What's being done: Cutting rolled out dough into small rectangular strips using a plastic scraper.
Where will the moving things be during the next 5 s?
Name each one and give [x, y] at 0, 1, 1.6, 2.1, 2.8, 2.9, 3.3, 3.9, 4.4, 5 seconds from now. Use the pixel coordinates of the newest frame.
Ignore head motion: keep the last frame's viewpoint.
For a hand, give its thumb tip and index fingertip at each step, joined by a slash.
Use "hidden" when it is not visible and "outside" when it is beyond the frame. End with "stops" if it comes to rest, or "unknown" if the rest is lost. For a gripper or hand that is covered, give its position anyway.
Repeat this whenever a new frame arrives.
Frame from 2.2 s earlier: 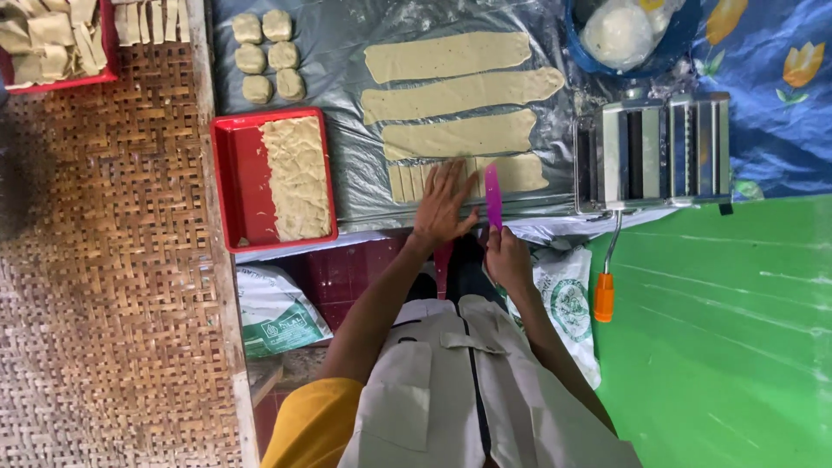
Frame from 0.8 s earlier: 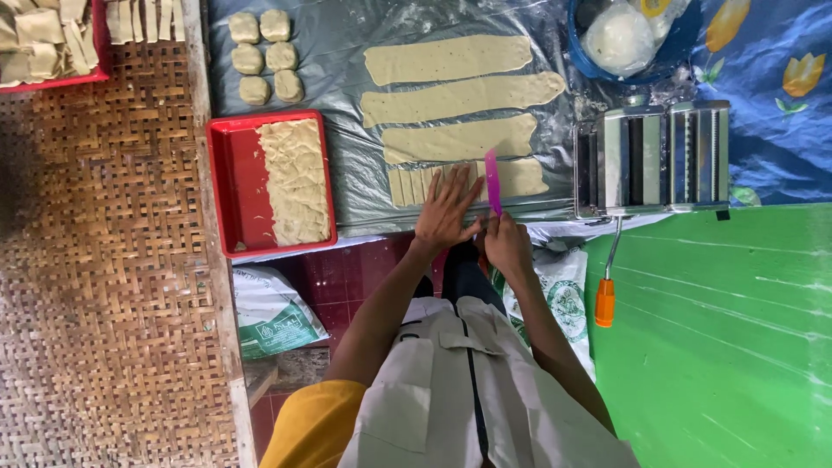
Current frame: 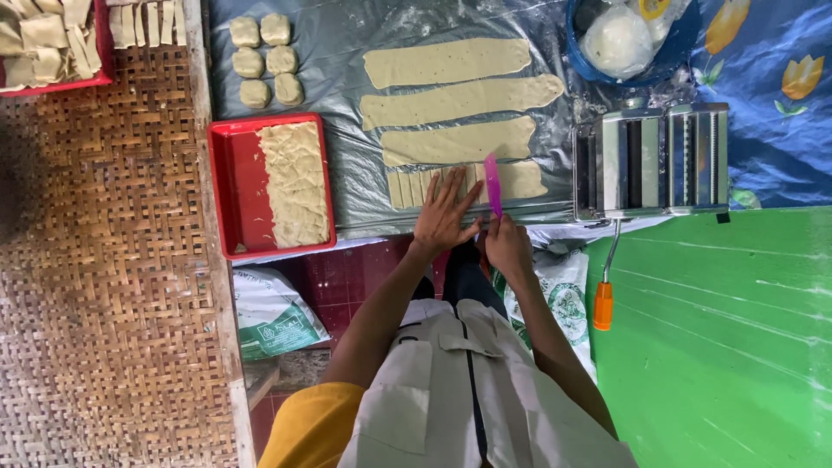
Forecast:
right hand: [494, 215]/[497, 228] [486, 219]/[488, 231] [489, 218]/[489, 231] [499, 226]/[503, 225] [503, 215]/[505, 221] [502, 217]/[505, 221] [498, 217]/[502, 222] [501, 220]/[501, 226] [499, 234]/[500, 240] [498, 216]/[501, 227]

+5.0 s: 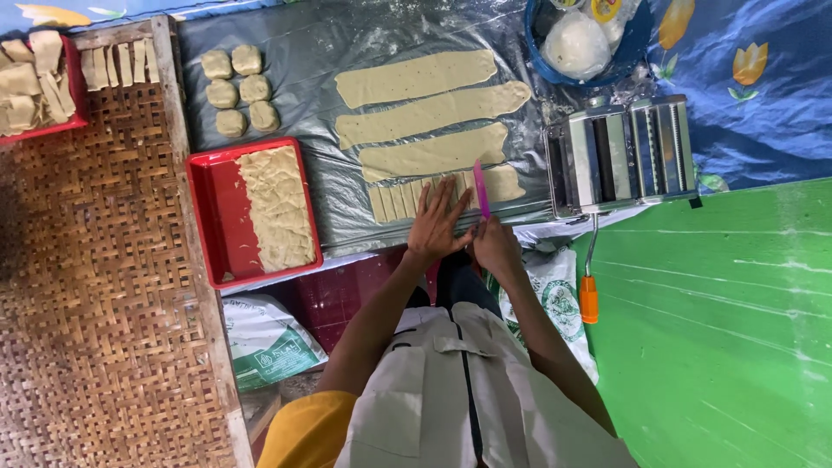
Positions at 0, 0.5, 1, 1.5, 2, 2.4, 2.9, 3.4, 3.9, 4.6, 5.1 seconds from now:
pink plastic scraper: [481, 191] [493, 190] [495, 189] [494, 187] [493, 190] [496, 207] [501, 181] [507, 191] [505, 189] [503, 187] [507, 212]
right hand: [482, 219]/[487, 229] [495, 217]/[499, 227] [499, 218]/[500, 225] [496, 214]/[500, 226] [491, 217]/[498, 230] [495, 233]/[499, 248] [501, 212]/[504, 219] [506, 219]/[509, 226] [503, 219]/[509, 225] [504, 215]/[507, 227] [506, 240]/[507, 254]

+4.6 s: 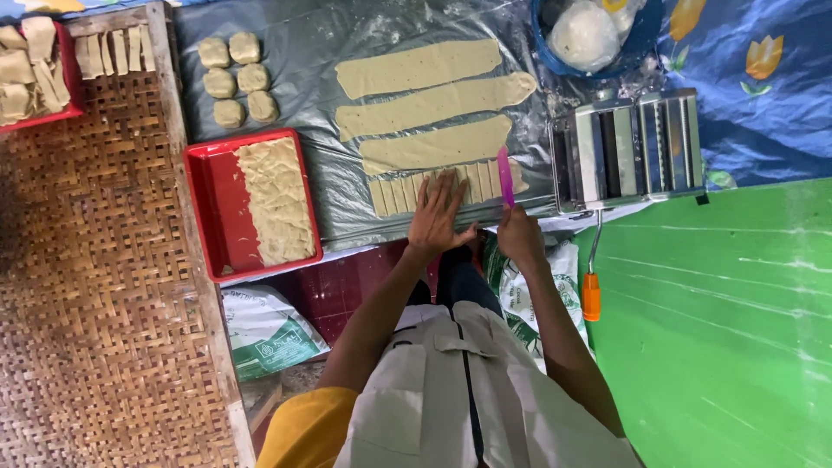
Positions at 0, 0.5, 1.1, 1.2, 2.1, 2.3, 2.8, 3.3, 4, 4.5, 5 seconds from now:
pink plastic scraper: [506, 178] [509, 204] [523, 186] [521, 183] [516, 179] [517, 184] [520, 186] [534, 213] [532, 240] [520, 245] [496, 240]
small dough scrap: hidden hidden hidden hidden hidden hidden hidden [527, 179] [524, 156] [567, 125] [439, 236]
left hand: [478, 224]/[467, 181] [478, 223]/[465, 179] [478, 223]/[466, 180] [477, 223]/[466, 180] [479, 221]/[467, 180] [479, 220]/[467, 179] [479, 219]/[468, 178] [488, 205]/[492, 185] [521, 187]/[523, 176] [548, 126]/[547, 126] [438, 240]/[424, 234]
right hand: [506, 207]/[508, 219] [507, 233]/[508, 247] [521, 215]/[524, 218] [521, 211]/[523, 213] [522, 208]/[524, 209] [520, 214]/[523, 217] [523, 215]/[525, 222] [526, 241]/[524, 254] [536, 269]/[530, 272] [529, 271]/[521, 278] [507, 265]/[499, 271]

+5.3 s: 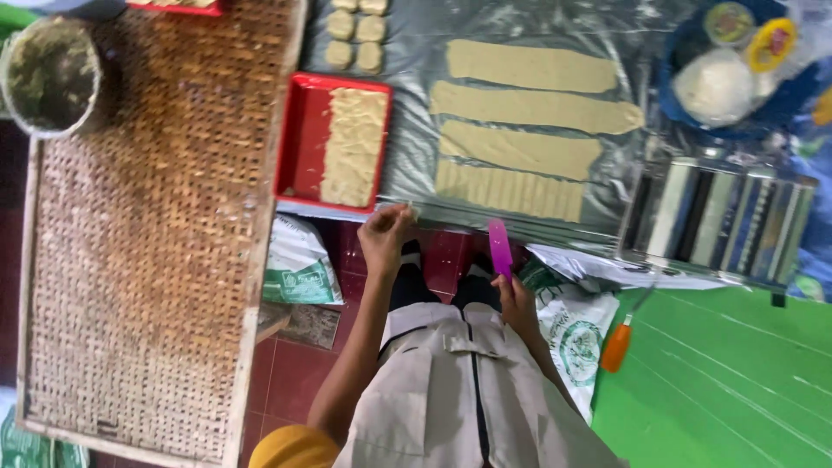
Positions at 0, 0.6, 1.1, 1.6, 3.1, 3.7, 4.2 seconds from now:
pink plastic scraper: [501, 250] [466, 234] [451, 223] [452, 164] [434, 163] [435, 179] [475, 189]
small dough scrap: [411, 212] [311, 186] [280, 193] [245, 202] stops
small dough scrap: hidden hidden hidden hidden [424, 141] [423, 145] [412, 161]
left hand: [415, 211]/[407, 207] [338, 181]/[336, 177] [332, 193]/[317, 188] [389, 182]/[388, 166] [417, 157]/[421, 133] [419, 154]/[424, 131] [421, 163]/[419, 151]
right hand: [502, 277]/[493, 283] [465, 265]/[454, 269] [450, 254]/[441, 259] [444, 193]/[450, 203] [428, 190]/[433, 207] [424, 214]/[430, 228] [472, 219]/[463, 239]

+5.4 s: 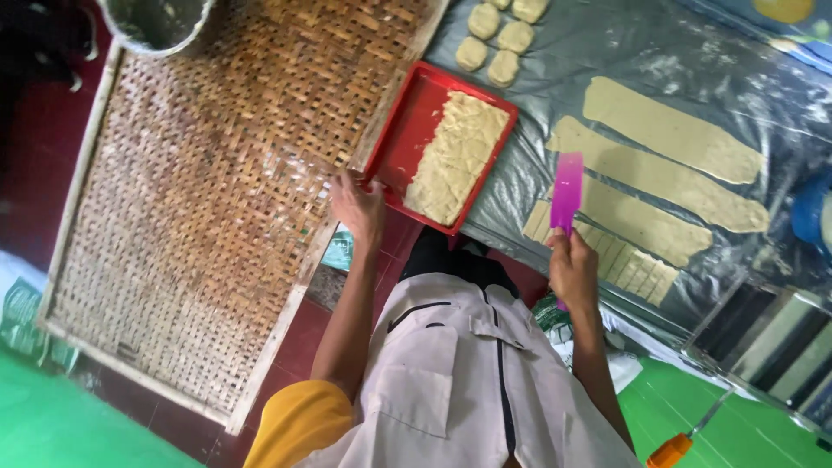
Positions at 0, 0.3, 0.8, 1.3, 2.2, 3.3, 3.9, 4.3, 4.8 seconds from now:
pink plastic scraper: [567, 195] [568, 204] [562, 195] [564, 192] [558, 201] [556, 220] [568, 217] [577, 206] [577, 196]
left hand: [371, 184]/[361, 178] [410, 167]/[410, 157] [543, 188]/[556, 173] [549, 189]/[565, 172] [555, 191]/[569, 172] [546, 193]/[564, 171] [546, 195]/[567, 173] [558, 205]/[580, 179] [564, 212]/[579, 179]
right hand: [561, 231]/[550, 245] [558, 233]/[549, 245] [550, 220]/[547, 229] [552, 217]/[549, 227] [540, 223]/[534, 240] [535, 244]/[529, 261] [550, 242]/[544, 254] [560, 229]/[555, 241] [560, 220]/[555, 233]

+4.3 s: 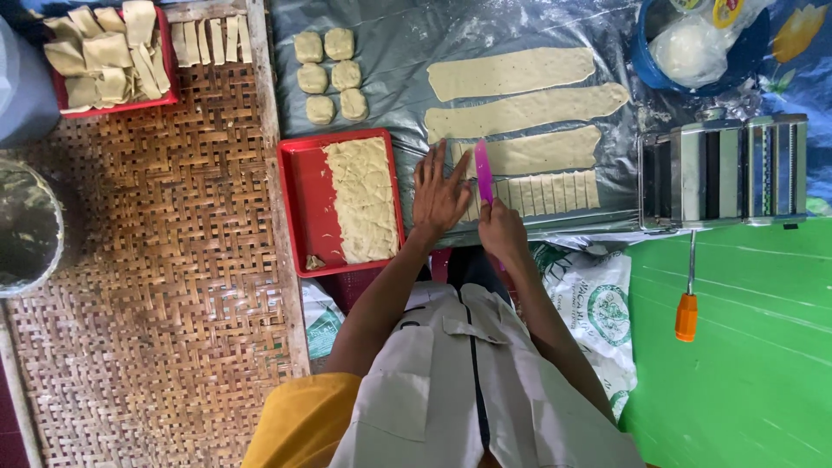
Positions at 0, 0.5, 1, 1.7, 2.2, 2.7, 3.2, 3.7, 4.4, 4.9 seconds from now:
pink plastic scraper: [484, 174] [479, 166] [478, 166] [479, 177] [484, 192] [482, 191] [476, 171] [486, 166] stops
left hand: [467, 184]/[470, 153] [475, 186]/[469, 153] [475, 186]/[470, 154] [476, 188]/[469, 155] [475, 188]/[468, 155] [474, 189]/[468, 155] [471, 190]/[468, 155] [481, 201]/[478, 163] stops
right hand: [482, 202]/[487, 212] [478, 194]/[484, 205] [477, 196]/[483, 206] [478, 209]/[482, 221] [482, 225]/[488, 233] [480, 219]/[486, 233] [477, 200]/[481, 209] [484, 197]/[491, 206] [485, 194]/[490, 203] [482, 197]/[487, 213]

